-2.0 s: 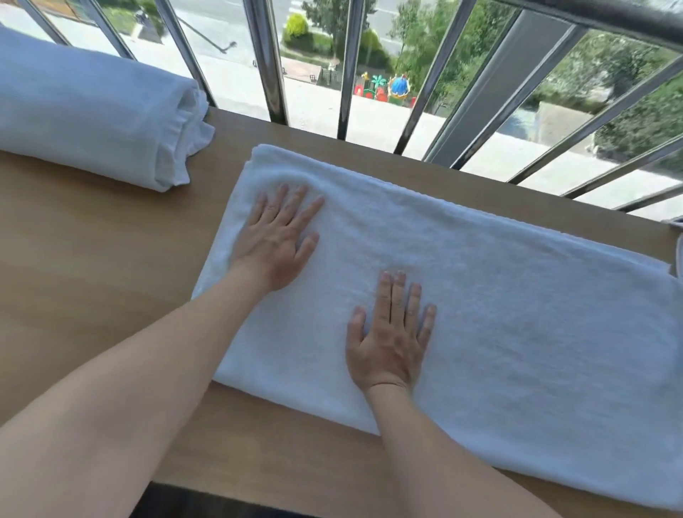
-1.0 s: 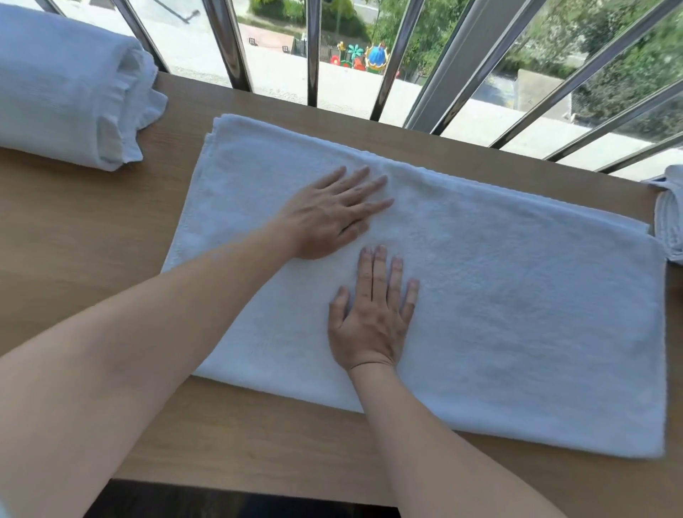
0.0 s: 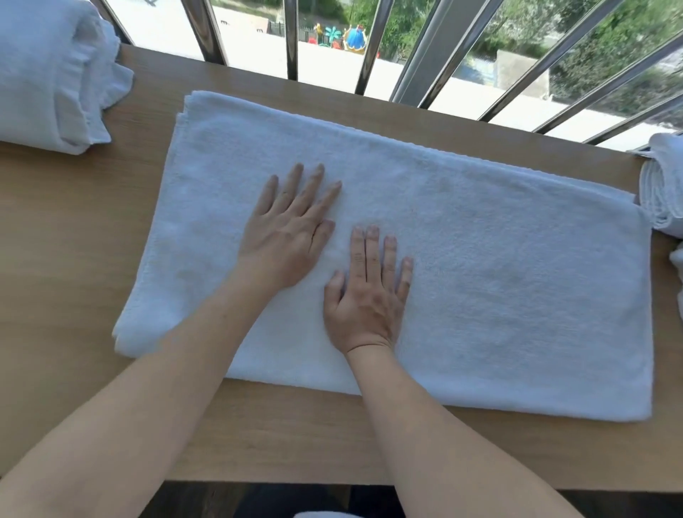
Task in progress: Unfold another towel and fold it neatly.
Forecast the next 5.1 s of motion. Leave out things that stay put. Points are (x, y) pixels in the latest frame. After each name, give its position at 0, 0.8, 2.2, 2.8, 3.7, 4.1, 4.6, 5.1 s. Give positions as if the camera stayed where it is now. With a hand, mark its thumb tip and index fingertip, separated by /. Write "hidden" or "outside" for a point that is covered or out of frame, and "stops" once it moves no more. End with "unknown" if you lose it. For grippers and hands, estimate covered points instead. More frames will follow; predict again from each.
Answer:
white towel with embossed lettering: (400, 256) (396, 264) (400, 266) (465, 255) (522, 282) (473, 282) (373, 287) (269, 248)
left hand: (328, 221)/(330, 182) (260, 319)/(252, 268) (513, 324)/(512, 275) (638, 255)/(635, 211) (646, 222)/(644, 198) (582, 195)/(574, 176) (346, 157)/(384, 142) (184, 73)/(202, 47)
right hand: (342, 271)/(364, 230) (342, 270)/(364, 230) (566, 331)/(578, 298) (625, 347)/(637, 339) (655, 321)/(631, 323) (614, 313)/(579, 304) (398, 346)/(422, 346) (174, 284)/(217, 277)

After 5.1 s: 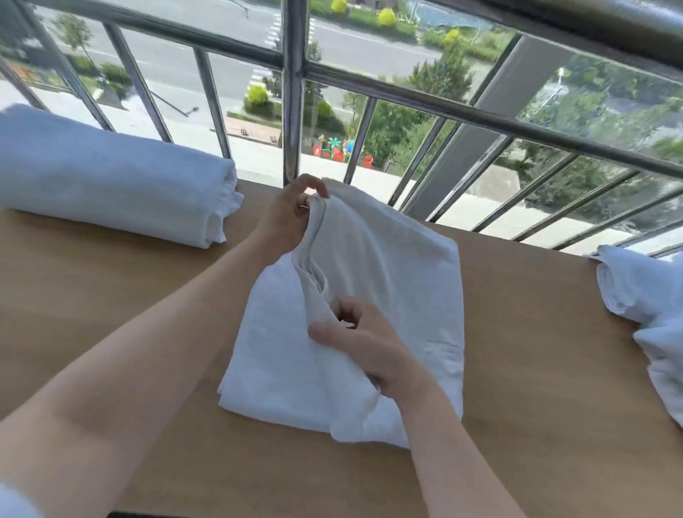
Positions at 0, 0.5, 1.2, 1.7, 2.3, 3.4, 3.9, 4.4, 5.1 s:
white towel with embossed lettering: (357, 315) (350, 320) (342, 318) (340, 317) (336, 318) (333, 331) (333, 333) (371, 327) (383, 342)
left hand: (305, 209)/(325, 201) (292, 250)/(281, 248) (286, 240)/(278, 247) (291, 236)/(280, 242) (276, 280)/(262, 298) (260, 368)/(231, 395) (255, 407)/(231, 422) (279, 314)/(239, 294) (330, 322)/(294, 279)
right hand: (309, 334)/(331, 332) (252, 321)/(270, 332) (352, 320)/(363, 295) (343, 335)/(360, 299) (341, 341)/(355, 305) (350, 370)/(356, 331) (351, 373)/(357, 333) (347, 349)/(373, 338) (354, 359)/(357, 346)

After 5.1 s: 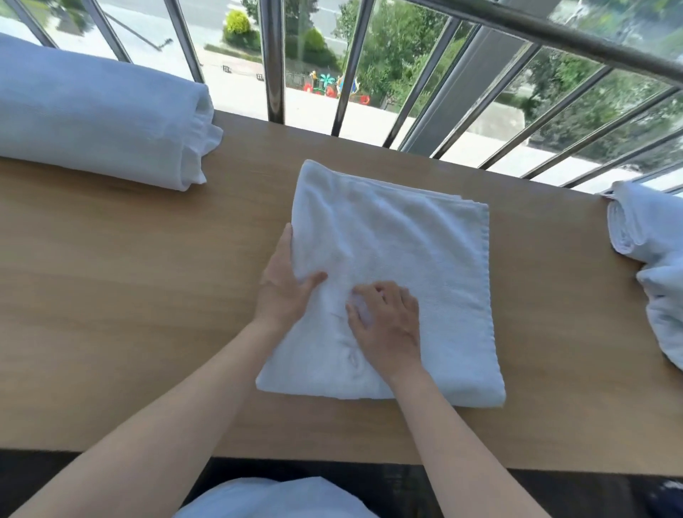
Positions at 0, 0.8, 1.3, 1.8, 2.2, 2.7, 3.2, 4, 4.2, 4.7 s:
white towel with embossed lettering: (384, 288) (397, 282) (395, 278) (400, 286) (400, 284) (399, 279) (401, 279) (398, 294) (398, 291) (393, 300)
left hand: (328, 269)/(287, 224) (375, 290)/(362, 249) (373, 288)/(362, 248) (369, 294)/(367, 255) (375, 291)/(389, 258) (377, 193)/(370, 164) (370, 310)/(366, 266) (368, 374)/(379, 334) (334, 383)/(341, 333) (319, 369)/(321, 341)
right hand: (353, 305)/(357, 293) (431, 237)/(431, 207) (444, 235)/(462, 211) (432, 322)/(453, 293) (388, 309)/(410, 277) (387, 307)/(411, 275) (389, 307)/(408, 276) (379, 361)/(387, 324) (416, 375)/(440, 339) (396, 383)/(404, 337)

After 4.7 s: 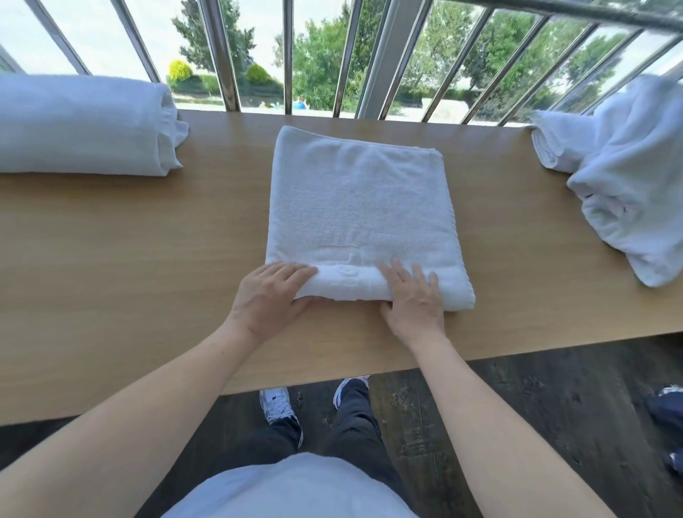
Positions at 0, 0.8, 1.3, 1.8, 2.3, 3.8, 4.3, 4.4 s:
white towel with embossed lettering: (363, 224) (370, 176) (379, 167) (373, 164) (372, 164) (368, 166) (326, 149) (286, 136)
left hand: (312, 293)/(309, 270) (312, 174)/(299, 168) (310, 122)/(287, 149) (305, 118)/(281, 151) (302, 121)/(264, 112) (303, 122)/(279, 168) (253, 72)/(239, 118) (202, 54)/(190, 105)
right hand: (383, 299)/(381, 259) (411, 194)/(411, 188) (384, 143)/(388, 141) (364, 109)/(375, 143) (361, 116)/(372, 138) (414, 133)/(436, 129) (388, 115)/(413, 114) (361, 100)/(389, 100)

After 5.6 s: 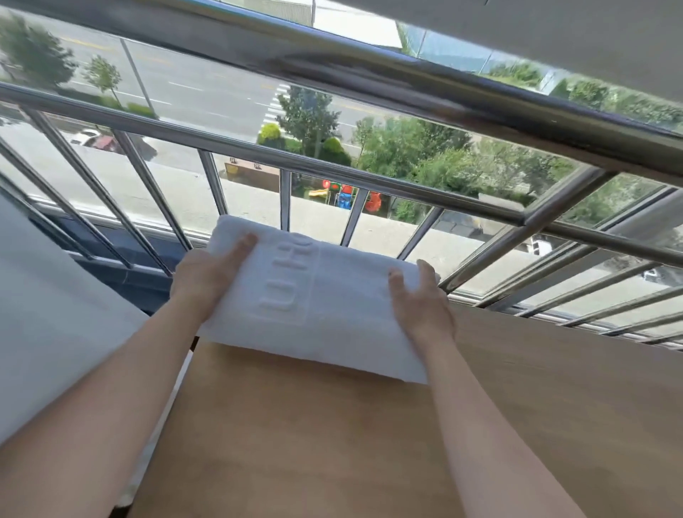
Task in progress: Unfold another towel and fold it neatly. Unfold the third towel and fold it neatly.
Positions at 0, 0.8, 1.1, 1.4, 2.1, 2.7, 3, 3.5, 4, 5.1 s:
white towel with embossed lettering: (320, 299) (311, 297) (312, 299) (317, 290) (318, 298) (315, 300) (314, 299) (319, 299) (317, 299) (366, 324)
left hand: (251, 231)/(220, 268) (390, 365)/(406, 309) (395, 345)/(407, 295) (400, 324)/(398, 275) (402, 343)/(408, 300) (411, 363)/(407, 325) (415, 361)/(402, 313) (291, 258)/(285, 228) (288, 250)/(281, 224) outside
right hand: (397, 269)/(418, 260) (444, 310)/(427, 318) (448, 324)/(409, 362) (459, 309)/(410, 340) (469, 265)/(432, 279) (421, 279)/(425, 279) (426, 276)/(436, 270) (369, 287)/(379, 257) (372, 278)/(377, 254) outside

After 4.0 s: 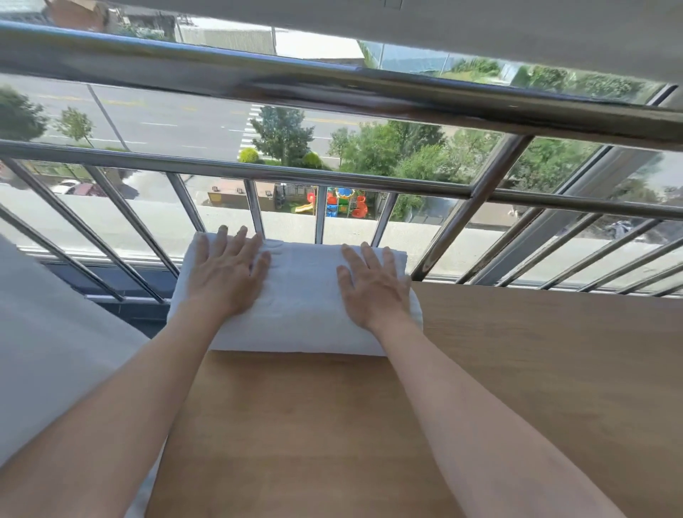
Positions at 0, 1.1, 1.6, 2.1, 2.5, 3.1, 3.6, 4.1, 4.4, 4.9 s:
white towel with embossed lettering: (297, 294) (338, 302) stops
left hand: (263, 252)/(255, 230) outside/(641, 478) outside outside outside outside outside outside outside outside
right hand: (343, 266)/(347, 244) outside outside outside outside outside outside outside outside outside

